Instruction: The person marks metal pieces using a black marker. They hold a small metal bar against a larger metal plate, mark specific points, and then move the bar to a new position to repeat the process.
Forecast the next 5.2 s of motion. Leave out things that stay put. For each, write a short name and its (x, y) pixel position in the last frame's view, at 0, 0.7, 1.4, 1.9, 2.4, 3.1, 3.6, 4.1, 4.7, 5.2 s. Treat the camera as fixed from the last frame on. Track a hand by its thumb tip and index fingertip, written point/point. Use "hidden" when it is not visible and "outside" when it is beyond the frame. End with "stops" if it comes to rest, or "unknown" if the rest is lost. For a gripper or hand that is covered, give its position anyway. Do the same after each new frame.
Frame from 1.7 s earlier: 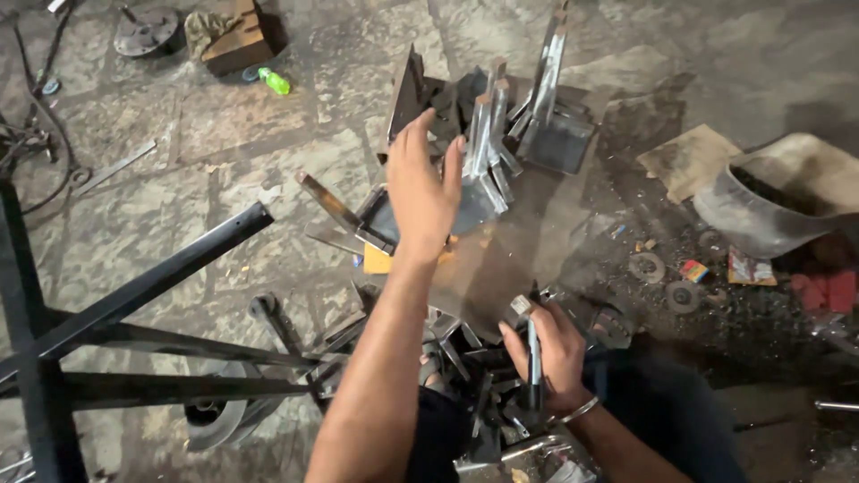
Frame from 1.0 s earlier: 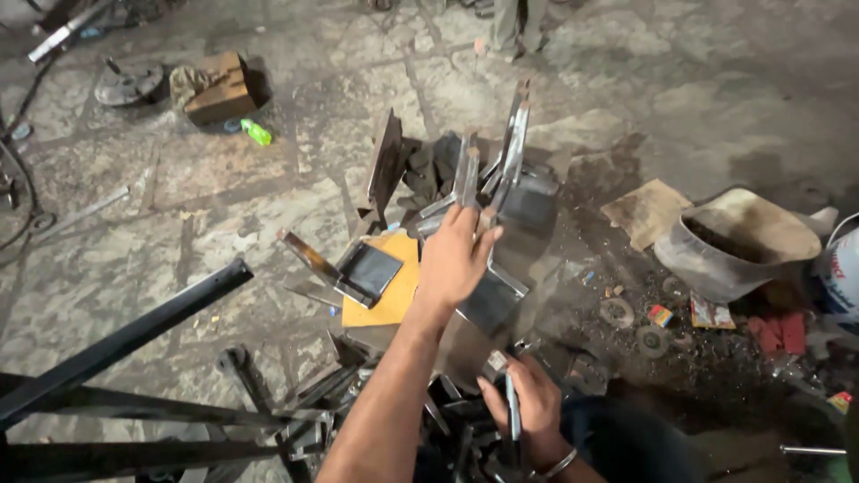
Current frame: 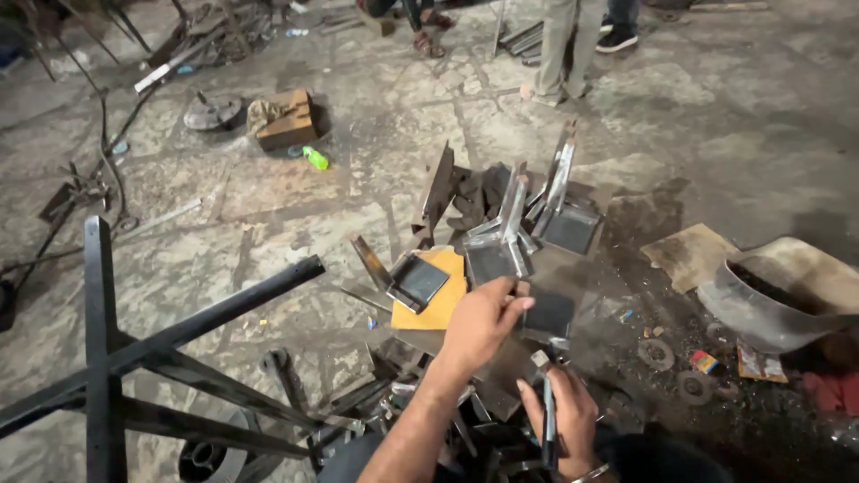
black marker: (549, 423) (538, 397) (589, 393) (593, 391) (571, 365) (572, 375) stops
metal corner bracket with drilled holes: (534, 378) (520, 354) (545, 379) (549, 387) (550, 381) (547, 383) (546, 383) (545, 381) (536, 378) (536, 378)
left hand: (528, 301)/(516, 290) (550, 355)/(527, 320) (539, 356)/(504, 318) (544, 353)/(514, 316) (530, 362)/(516, 319) (530, 376)/(511, 342) (530, 378)/(504, 346) (534, 372)/(498, 337) (522, 361)/(495, 337) (520, 364)/(500, 333)
right hand: (522, 383)/(542, 365) (520, 360)/(543, 343) (570, 365)/(587, 345) (568, 363)/(584, 343) (546, 364)/(551, 331) (548, 363)/(553, 337) (549, 361)/(555, 334) (554, 359)/(550, 333) (546, 359)/(550, 332) (542, 359)/(544, 330)

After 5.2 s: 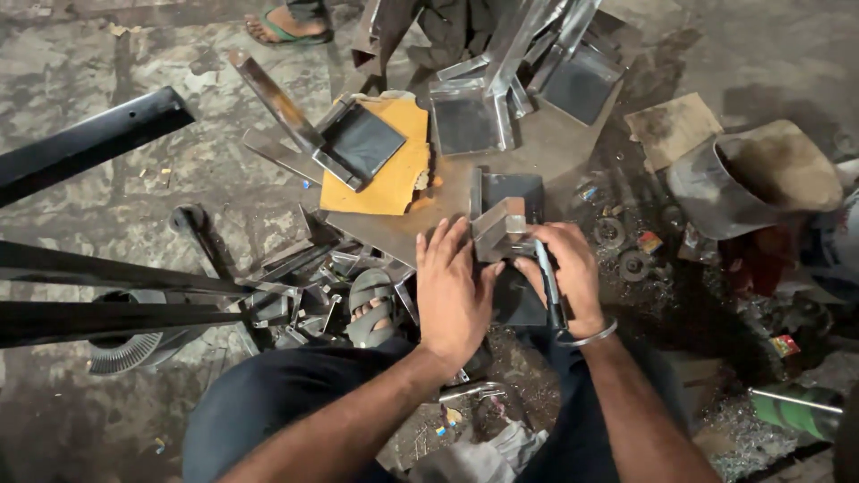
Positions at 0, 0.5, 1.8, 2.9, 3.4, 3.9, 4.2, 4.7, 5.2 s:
black marker: (549, 282) (553, 282) (621, 219) (621, 220) (625, 236) (616, 231) (614, 230) (618, 234) (617, 254)
left hand: (496, 270)/(474, 230) (500, 268)/(470, 203) (496, 277)/(489, 214) (499, 279)/(495, 210) (497, 281)/(496, 209) (497, 281)/(496, 223) stops
right hand: (519, 261)/(530, 228) (525, 259)/(532, 231) (566, 242)/(565, 230) (567, 241)/(567, 234) (568, 236)/(564, 222) (565, 248)/(566, 240) (563, 247)/(564, 241) (563, 244)/(562, 235) (566, 236)/(561, 221)

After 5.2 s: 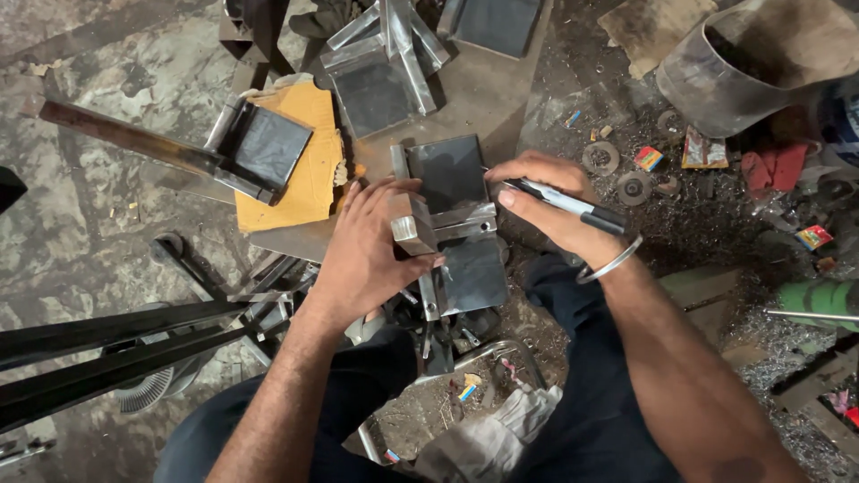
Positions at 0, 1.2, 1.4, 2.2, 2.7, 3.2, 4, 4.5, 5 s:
black marker: (564, 203) (548, 179) (549, 180) (549, 176) (549, 176) (550, 177) (553, 203) (529, 211) (499, 231)
metal corner bracket with drilled holes: (462, 267) (462, 268) (462, 268) (462, 268) (461, 268) (462, 269) (461, 269) (473, 276) (414, 315)
left hand: (437, 265)/(419, 197) (437, 267)/(418, 205) (437, 266)/(418, 200) (435, 267)/(419, 199) (434, 266)/(419, 210) (435, 267)/(418, 203) (437, 260)/(404, 177) (460, 231)/(410, 233) (403, 281)/(350, 265)
right hand: (503, 196)/(495, 179) (497, 214)/(501, 205) (497, 212)/(501, 203) (497, 206)/(499, 198) (497, 211)/(500, 202) (494, 203)/(498, 193) (499, 186)/(493, 158) (475, 199)/(467, 159) (436, 218)/(437, 178)

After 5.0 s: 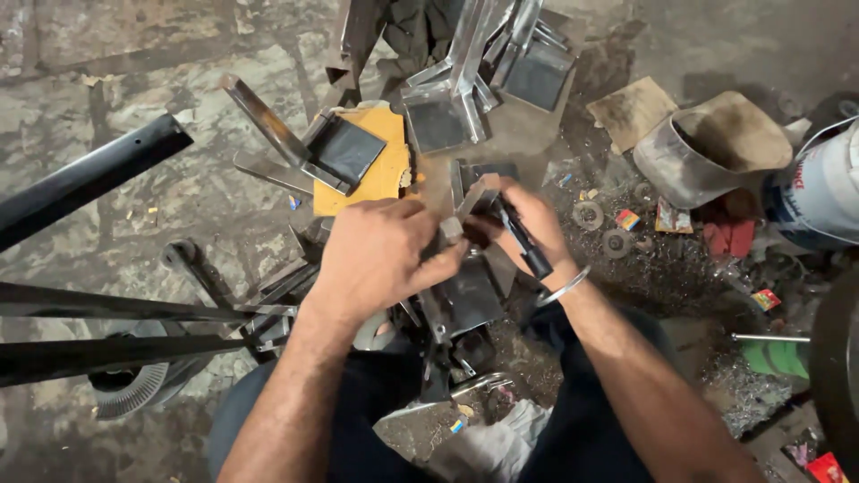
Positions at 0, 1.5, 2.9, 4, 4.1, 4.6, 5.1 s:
black marker: (519, 236) (535, 289) (530, 269) stops
metal corner bracket with drilled holes: (463, 282) (483, 218) (472, 198) stops
metal corner bracket with square plate: (481, 192) (475, 288) (483, 269) stops
left hand: (461, 252)/(417, 239) (466, 267)/(436, 240) (457, 252)/(446, 248) (467, 250)/(449, 256) (465, 251)/(445, 260) (470, 260)/(441, 252) (473, 265)/(439, 242)
right hand: (469, 223)/(474, 191) (507, 266)/(530, 243) (499, 255)/(501, 226) (500, 250)/(504, 223) stops

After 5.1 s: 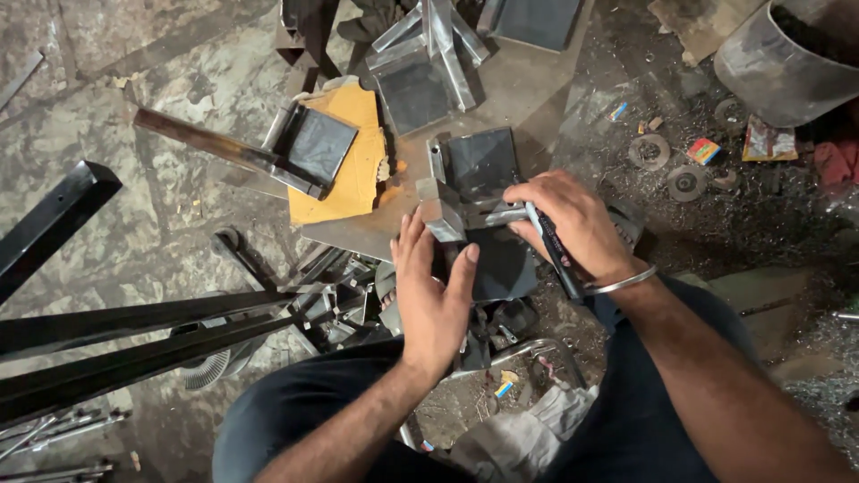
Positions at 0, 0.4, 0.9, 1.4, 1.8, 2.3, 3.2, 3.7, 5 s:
black marker: (552, 248) (552, 249) (549, 244) (573, 213) (601, 195) (590, 192) (593, 189) stops
metal corner bracket with drilled holes: (474, 169) (472, 169) (459, 165) (440, 171) stops
metal corner bracket with square plate: (493, 256) (492, 256) (482, 251) (473, 251) stops
left hand: (474, 254)/(436, 228) (467, 252)/(433, 228) (455, 243)/(428, 203) (446, 246)/(424, 197) (445, 247)/(423, 201) (447, 247)/(421, 197) stops
right hand: (515, 227)/(512, 197) (513, 227)/(511, 195) (507, 223)/(508, 192) (517, 202)/(513, 167) (533, 199)/(537, 189) (523, 202)/(527, 197) (525, 202)/(528, 196) stops

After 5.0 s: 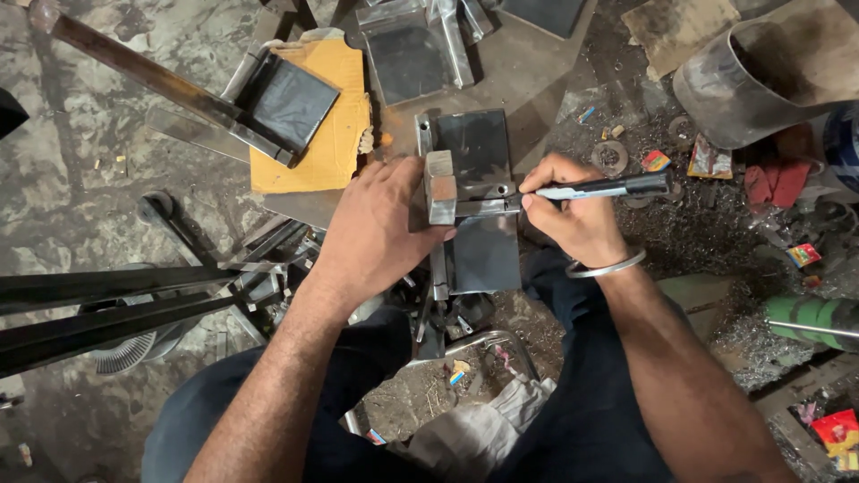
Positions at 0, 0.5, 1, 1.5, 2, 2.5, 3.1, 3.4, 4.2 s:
black marker: (599, 188) (599, 185) (617, 184) (593, 221) (574, 216) (583, 184) (552, 237) (574, 241) (585, 254)
metal corner bracket with drilled holes: (464, 153) (463, 151) (465, 152) (469, 151) (453, 150) (482, 158) stops
metal corner bracket with square plate: (475, 246) (474, 244) (475, 245) (482, 244) (492, 237) (495, 242) (490, 260) (475, 261) (274, 105)
left hand: (448, 238)/(425, 175) (445, 237)/(422, 173) (446, 235)/(422, 165) (436, 230)/(424, 179) (448, 212)/(444, 162) (486, 216)/(453, 171) (529, 202)/(465, 178) (483, 186)/(445, 175) (154, 30)/(136, 78)
right hand: (527, 201)/(530, 194) (526, 197)/(531, 191) (560, 171)/(551, 150) (550, 182)/(558, 150) (512, 201)/(516, 159) (530, 166)/(536, 94) (506, 198)/(526, 173) (517, 207)/(543, 161) (550, 218)/(569, 182)

